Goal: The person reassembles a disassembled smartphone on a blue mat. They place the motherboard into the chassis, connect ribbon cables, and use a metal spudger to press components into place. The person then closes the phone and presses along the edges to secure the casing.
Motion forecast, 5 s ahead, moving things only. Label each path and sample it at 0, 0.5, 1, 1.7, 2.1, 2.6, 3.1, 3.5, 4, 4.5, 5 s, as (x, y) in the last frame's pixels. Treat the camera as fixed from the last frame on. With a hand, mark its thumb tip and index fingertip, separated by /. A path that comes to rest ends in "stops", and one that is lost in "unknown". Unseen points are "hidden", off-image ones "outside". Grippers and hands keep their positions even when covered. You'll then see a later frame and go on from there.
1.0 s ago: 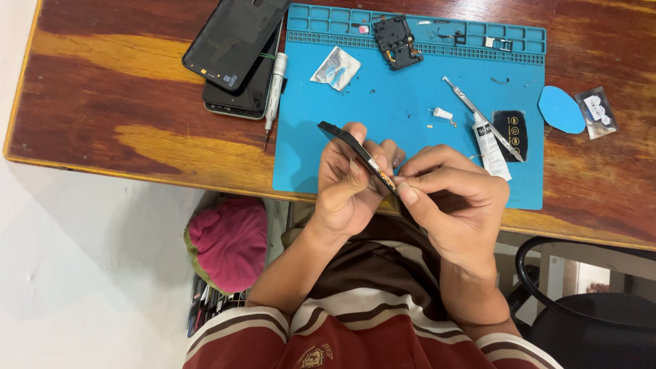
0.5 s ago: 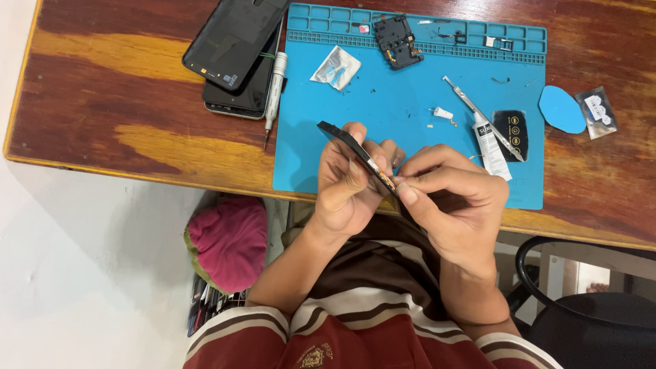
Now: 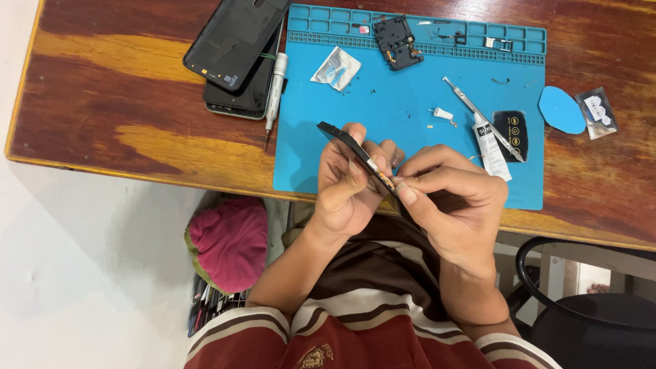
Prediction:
black smartphone without back cover: (371, 171) (371, 171) (371, 171) (371, 172) (373, 163) (381, 154) (380, 151) stops
left hand: (355, 168)/(360, 147) (354, 167)/(358, 146) (354, 168)/(358, 145) (355, 169)/(361, 143) (358, 152)/(366, 143) (358, 136)/(366, 125) (358, 127)/(372, 117) stops
right hand: (401, 188)/(400, 183) (401, 188)/(400, 183) (400, 187)/(402, 184) (402, 187)/(401, 182) (414, 199)/(414, 158) (393, 190)/(401, 167) (392, 182)/(401, 166) stops

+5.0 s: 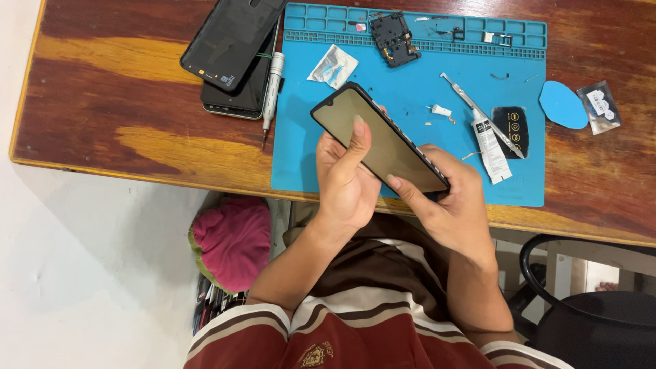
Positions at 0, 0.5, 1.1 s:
black smartphone without back cover: (379, 146) (386, 160) (380, 178)
left hand: (358, 124)/(370, 112) (377, 143)/(350, 82) (356, 231)/(343, 130)
right hand: (390, 181)/(400, 164) (411, 184)/(416, 159) (408, 182)/(407, 165)

